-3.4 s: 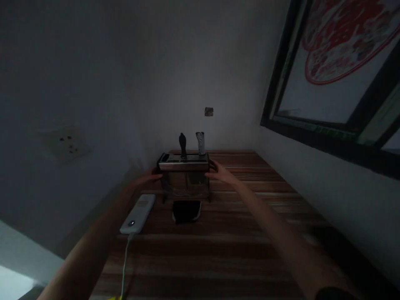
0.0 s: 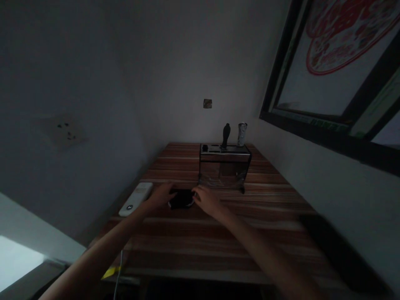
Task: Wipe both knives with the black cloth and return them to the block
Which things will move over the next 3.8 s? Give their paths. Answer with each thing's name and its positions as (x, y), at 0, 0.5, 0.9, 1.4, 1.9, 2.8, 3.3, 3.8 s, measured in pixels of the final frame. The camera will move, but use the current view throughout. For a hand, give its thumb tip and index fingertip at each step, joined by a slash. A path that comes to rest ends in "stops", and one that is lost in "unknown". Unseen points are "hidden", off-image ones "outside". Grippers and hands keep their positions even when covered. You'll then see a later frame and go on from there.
black cloth with white trim: (181, 198) (179, 199) (196, 203) (224, 202) (221, 202) (217, 197) stops
black-handled thin knife: (224, 147) (224, 147) (224, 147) (224, 147) (224, 147) (224, 147) (227, 132) (229, 133)
left hand: (176, 193)/(178, 188) (174, 196)/(177, 190) (190, 199)/(190, 195) (220, 197)/(218, 191) (218, 195)/(219, 193) (213, 190)/(215, 189) (211, 189)/(213, 187) (212, 189)/(212, 186)
right hand: (194, 198)/(191, 193) (189, 197)/(186, 193) (202, 202)/(202, 197) (228, 195)/(228, 192) (227, 196)/(228, 193) (235, 191)/(235, 188) (223, 146)/(218, 146) (218, 146)/(219, 150)

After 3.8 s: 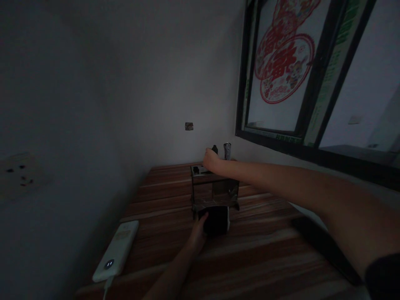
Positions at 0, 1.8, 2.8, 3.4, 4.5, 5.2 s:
black cloth with white trim: (215, 220) (216, 222) (206, 211) (213, 212) (228, 201) (229, 204)
black-handled thin knife: (214, 152) (229, 127) (211, 210) (210, 210) (215, 193) (217, 190)
left hand: (208, 212)/(207, 208) (210, 213)/(210, 210) (196, 208)/(201, 204) (206, 212)/(208, 209) (228, 212)/(225, 196) (234, 211)/(229, 198)
right hand: (207, 166)/(209, 170) (235, 110)/(254, 120) (220, 226)/(226, 236) (218, 229)/(224, 236) (223, 223)/(227, 231) (227, 225)/(228, 229)

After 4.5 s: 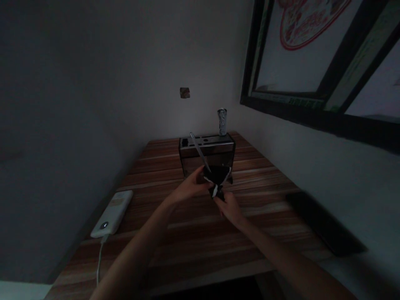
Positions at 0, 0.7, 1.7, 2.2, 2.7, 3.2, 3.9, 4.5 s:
black cloth with white trim: (216, 176) (218, 178) (217, 180) (215, 179) (214, 179) (192, 161) (178, 153) (195, 163)
black-handled thin knife: (208, 167) (210, 164) (210, 165) (208, 165) (208, 165) (205, 179) (201, 179) (208, 179)
left hand: (214, 186)/(214, 170) (222, 186)/(218, 172) (219, 183)/(217, 175) (218, 184)/(216, 173) (217, 181)/(214, 173) (195, 160)/(192, 156) (179, 152)/(178, 150) (198, 163)/(195, 158)
right hand: (212, 196)/(216, 202) (217, 198)/(217, 201) (210, 199)/(215, 207) (212, 196)/(216, 203) (214, 196)/(214, 200) (207, 199)/(209, 206) (206, 200)/(208, 203) (207, 199)/(213, 206)

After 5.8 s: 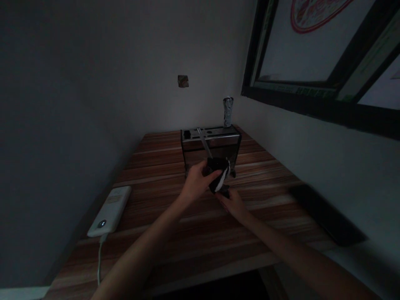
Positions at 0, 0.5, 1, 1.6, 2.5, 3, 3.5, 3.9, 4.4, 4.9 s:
black cloth with white trim: (217, 173) (225, 182) (212, 172) (181, 149) (213, 173) (224, 181) (222, 181) (210, 171) (184, 150) (180, 149)
black-handled thin knife: (211, 157) (219, 163) (209, 156) (205, 173) (210, 156) (218, 163) (210, 157) (206, 154) (205, 173) (205, 174)
left hand: (220, 171)/(218, 167) (228, 187)/(225, 175) (217, 170)/(215, 164) (184, 143)/(180, 139) (218, 170)/(215, 165) (226, 184)/(223, 172) (224, 183)/(221, 173) (214, 170)/(212, 162) (189, 148)/(185, 142) (185, 146)/(181, 139)

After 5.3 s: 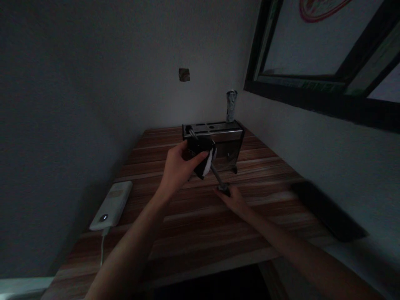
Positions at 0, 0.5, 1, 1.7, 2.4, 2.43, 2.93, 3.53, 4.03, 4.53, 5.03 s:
black cloth with white trim: (202, 156) (218, 171) (227, 178) (213, 167) (179, 144) (179, 144) (183, 145) (212, 167) (228, 178) (215, 169) (185, 146)
black-handled thin knife: (216, 172) (213, 154) (211, 153) (208, 151) (206, 171) (205, 171) (207, 172) (208, 151) (223, 161) (211, 152) (209, 171)
left hand: (207, 152)/(203, 145) (222, 170)/(220, 165) (229, 182)/(227, 173) (216, 166)/(214, 160) (184, 139)/(179, 134) (184, 139)/(179, 134) (189, 142)/(185, 136) (216, 166)/(215, 158) (230, 183)/(228, 170) (219, 168)/(216, 160) (191, 141)/(186, 136)

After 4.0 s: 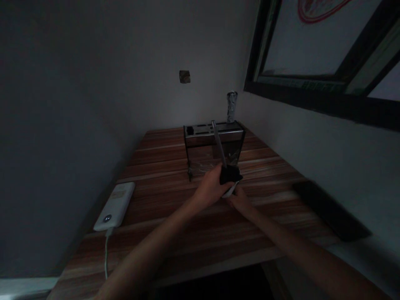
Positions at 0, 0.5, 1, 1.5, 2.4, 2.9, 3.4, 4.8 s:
black cloth with white trim: (230, 178) (217, 169) (186, 147) (183, 145) (219, 170) (228, 179) (228, 179) (186, 146)
black-handled thin knife: (224, 162) (212, 152) (210, 171) (209, 172) (217, 153) (223, 162) hidden (209, 171)
left hand: (231, 183)/(230, 170) (221, 168)/(218, 160) (193, 142)/(188, 137) (188, 139)/(183, 135) (223, 167)/(221, 160) (231, 181)/(228, 172) (230, 181)/(225, 174) (190, 142)/(186, 137)

